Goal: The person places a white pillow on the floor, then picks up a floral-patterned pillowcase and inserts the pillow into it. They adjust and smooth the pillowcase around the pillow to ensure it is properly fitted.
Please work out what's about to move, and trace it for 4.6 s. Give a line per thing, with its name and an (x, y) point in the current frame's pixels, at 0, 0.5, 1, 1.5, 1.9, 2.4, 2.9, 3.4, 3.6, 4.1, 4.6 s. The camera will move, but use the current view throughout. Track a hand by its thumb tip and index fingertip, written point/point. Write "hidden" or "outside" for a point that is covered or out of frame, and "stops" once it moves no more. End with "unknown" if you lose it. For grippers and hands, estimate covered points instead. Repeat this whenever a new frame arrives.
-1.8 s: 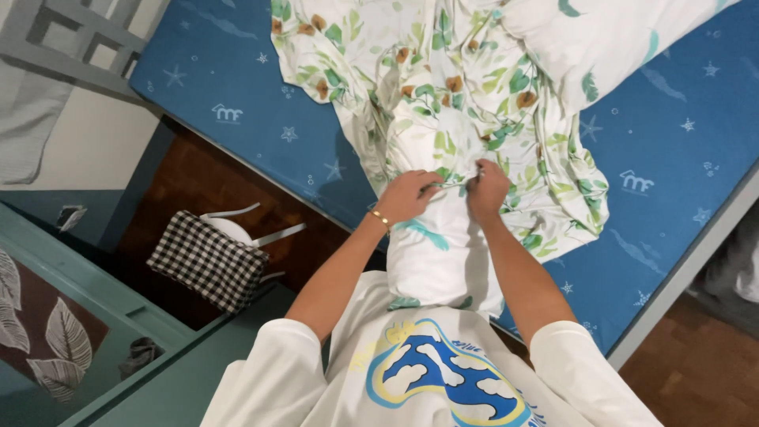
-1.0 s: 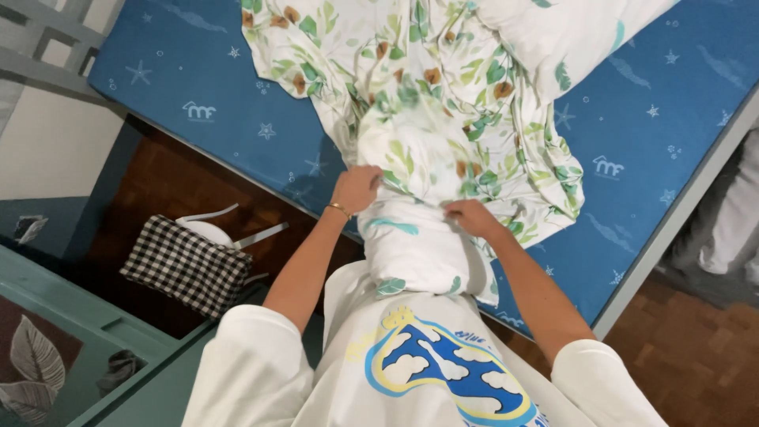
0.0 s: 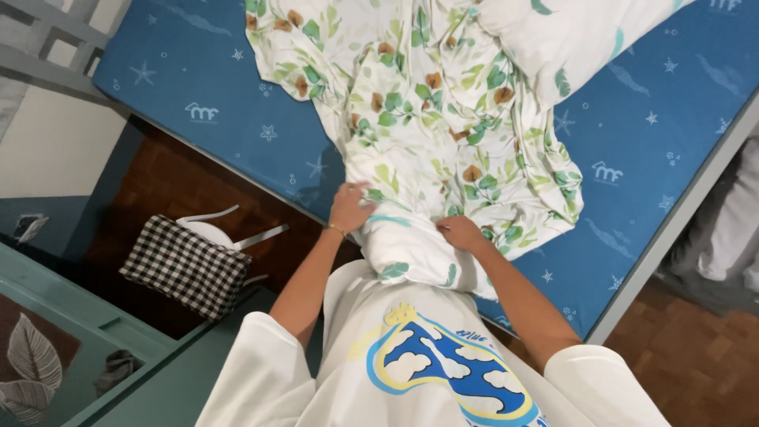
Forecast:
white pillow with teal feather print: (415, 249) (430, 231) (421, 208) (430, 225) (429, 232) (435, 243) (452, 257) (446, 259) (443, 254) (434, 230) (449, 218)
floral leaf-print pillowcase: (397, 154) (407, 128) (425, 83) (437, 121) (434, 134) (445, 143) (449, 161) (454, 172) (457, 173) (447, 142) (450, 116)
left hand: (372, 206)/(366, 191) (404, 175)/(380, 164) (451, 156)/(441, 130) (458, 193)/(452, 169) (448, 205)/(446, 193) (420, 184)/(420, 170) (429, 229)/(433, 228) (430, 234)/(432, 231) (421, 224)/(425, 220) (383, 206)/(372, 206) (388, 179)/(380, 187)
right hand: (438, 228)/(434, 226) (427, 195)/(442, 179) (455, 177)/(453, 179) (458, 160)/(462, 151) (448, 198)/(445, 197) (464, 207)/(464, 204) (486, 210)/(485, 208) (478, 236)/(487, 228) (466, 240)/(492, 227) (467, 209)/(464, 194) (496, 199)/(499, 177)

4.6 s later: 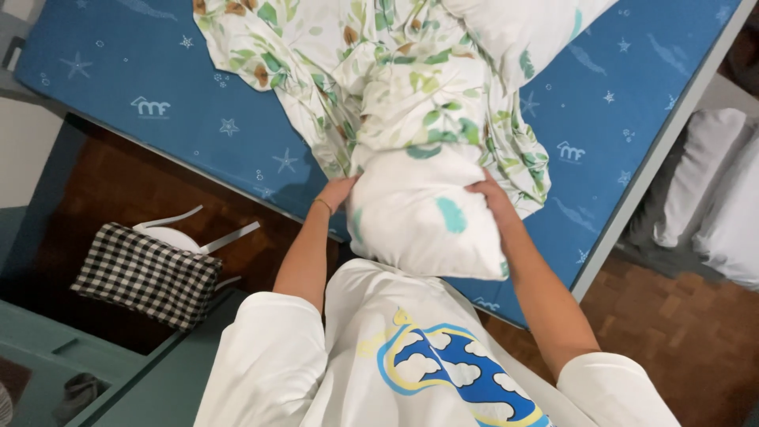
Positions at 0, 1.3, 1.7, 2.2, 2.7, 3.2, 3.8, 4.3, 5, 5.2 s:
white pillow with teal feather print: (425, 208) (403, 226) (408, 225) (405, 214) (400, 216) (395, 217) (391, 223) (388, 225) (393, 238) (383, 241)
floral leaf-print pillowcase: (422, 104) (407, 125) (406, 120) (403, 102) (383, 102) (383, 103) (383, 114) (379, 108) (387, 128) (380, 137)
left hand: (361, 170)/(354, 179) (383, 167)/(381, 169) (377, 141)/(379, 139) (386, 132)/(387, 129) (385, 157)/(377, 141) (380, 153)/(381, 150) (357, 158)/(357, 148) (379, 167)/(374, 156) (379, 200)/(381, 190) (367, 182)/(371, 175)
right hand: (470, 188)/(472, 164) (431, 171)/(429, 171) (424, 168)/(421, 167) (436, 153)/(434, 152) (435, 155)/(434, 158) (430, 151)/(428, 154) (415, 161)/(413, 166) (413, 175)/(419, 160) (427, 183)/(419, 173) (417, 205)/(411, 201)

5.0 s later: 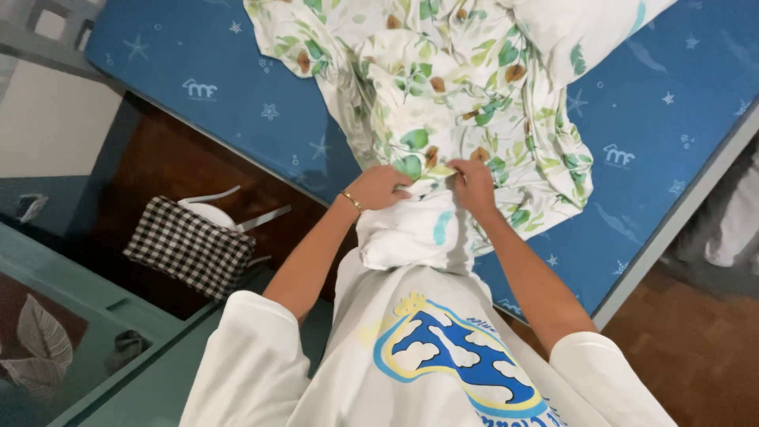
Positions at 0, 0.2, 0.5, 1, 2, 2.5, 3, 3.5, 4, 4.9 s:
white pillow with teal feather print: (415, 231) (405, 234) (411, 228) (406, 234) (418, 225) (414, 217) (461, 201) (442, 216) (437, 225) (436, 225)
floral leaf-print pillowcase: (415, 121) (408, 130) (412, 116) (406, 123) (410, 119) (412, 117) (478, 85) (439, 103) (424, 107) (414, 111)
left hand: (403, 192)/(406, 183) (393, 174)/(396, 167) (401, 187)/(403, 179) (396, 187)/(396, 177) (424, 188)/(427, 176) (404, 173)/(403, 156) (425, 164)/(418, 153) (423, 144)/(425, 132) (410, 164)/(416, 156) (418, 171)/(414, 172)
right hand: (453, 179)/(446, 168) (441, 200)/(435, 196) (449, 186)/(442, 179) (442, 205)/(438, 199) (477, 182)/(478, 192) (464, 190)/(469, 180) (480, 140)/(492, 131) (430, 173)/(441, 175) (429, 179)/(430, 177) (441, 165)/(443, 154)

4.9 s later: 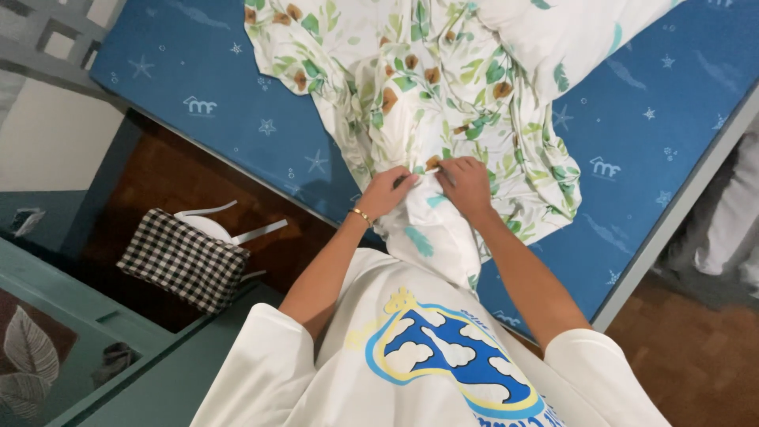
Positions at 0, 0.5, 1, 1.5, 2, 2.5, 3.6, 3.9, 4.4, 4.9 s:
white pillow with teal feather print: (433, 231) (431, 228) (434, 244) (437, 249) (442, 239) (435, 222) (417, 220) (418, 207) (417, 206) (419, 231)
floral leaf-print pillowcase: (409, 121) (407, 121) (410, 136) (415, 144) (415, 148) (404, 132) (391, 138) (391, 124) (420, 119) (405, 143)
left hand: (414, 179)/(410, 180) (409, 179)/(403, 171) (410, 197)/(414, 189) (415, 205)/(417, 198) (414, 220)/(417, 214) (415, 204)/(411, 199) (384, 171)/(386, 170) (384, 147)/(387, 143) (407, 149)/(403, 141) (410, 174)/(414, 166)
right hand: (437, 173)/(438, 163) (451, 174)/(452, 169) (453, 206)/(448, 203) (456, 218)/(454, 218) (452, 202)/(461, 192) (446, 191)/(455, 198) (443, 201)/(463, 201) (455, 184)/(463, 191) (445, 186)/(459, 191) (454, 183)/(460, 168)

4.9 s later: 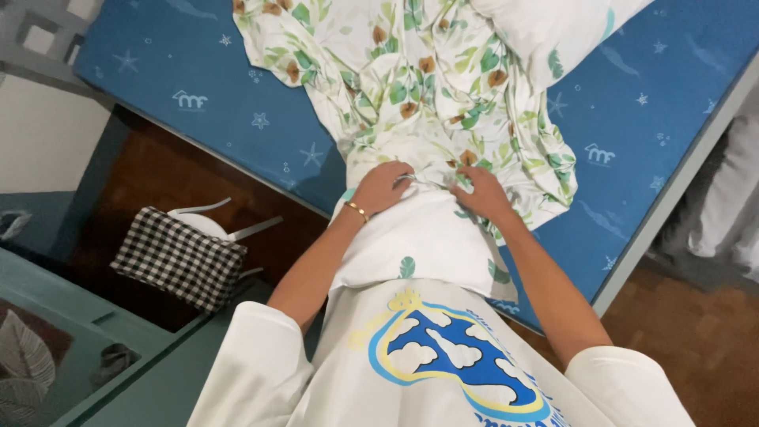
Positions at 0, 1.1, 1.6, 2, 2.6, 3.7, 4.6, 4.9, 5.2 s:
white pillow with teal feather print: (417, 237) (420, 246) (418, 245) (423, 252) (421, 247) (472, 212) (437, 235) (437, 244) (432, 248)
floral leaf-print pillowcase: (403, 148) (405, 158) (403, 154) (404, 165) (409, 162) (502, 92) (439, 134) (440, 147) (435, 152)
left hand: (408, 180)/(412, 172) (394, 201)/(395, 192) (389, 201)/(390, 193) (392, 218)/(395, 213) (435, 200)/(437, 198) (441, 180)/(447, 169) (427, 202)/(429, 198) (424, 214)/(429, 207) (422, 218)/(426, 211)
right hand: (452, 188)/(459, 173) (457, 205)/(453, 200) (454, 207)/(450, 203) (452, 205)/(450, 203) (451, 209)/(446, 203) (508, 130)/(507, 125) (471, 209)/(467, 203) (463, 223)/(461, 222) (465, 222)/(461, 220)

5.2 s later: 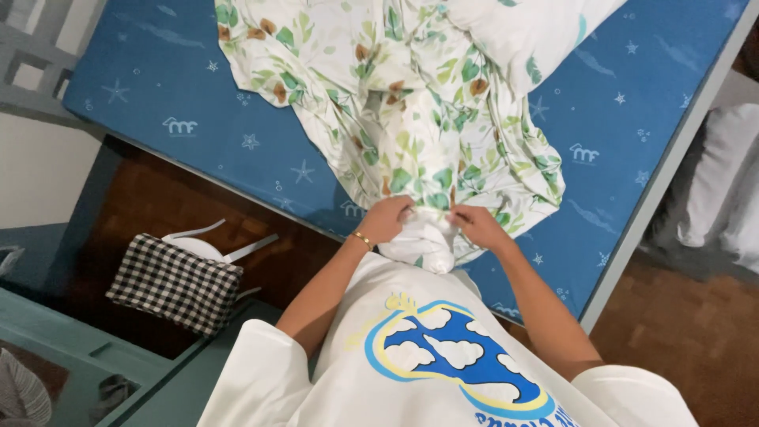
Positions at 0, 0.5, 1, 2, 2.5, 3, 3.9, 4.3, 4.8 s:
white pillow with teal feather print: (422, 243) (424, 242) (423, 250) (426, 230) (445, 219) (423, 236) (426, 236) (430, 244) (433, 240)
floral leaf-print pillowcase: (419, 148) (420, 146) (428, 162) (423, 134) (452, 102) (412, 144) (414, 155) (415, 162) (429, 158)
left hand: (411, 214)/(414, 207) (411, 218)/(415, 212) (415, 230)/(414, 225) (427, 191)/(430, 191) (405, 136)/(409, 137) (410, 195)/(409, 190) (401, 205)/(401, 203) (410, 223)/(411, 222) (417, 215)/(418, 213)
right hand: (452, 216)/(449, 214) (454, 216)/(451, 214) (444, 236)/(443, 235) (461, 198)/(460, 193) (474, 133)/(475, 132) (426, 189)/(424, 188) (459, 204)/(457, 198) (462, 214)/(458, 209) (449, 219)/(457, 206)

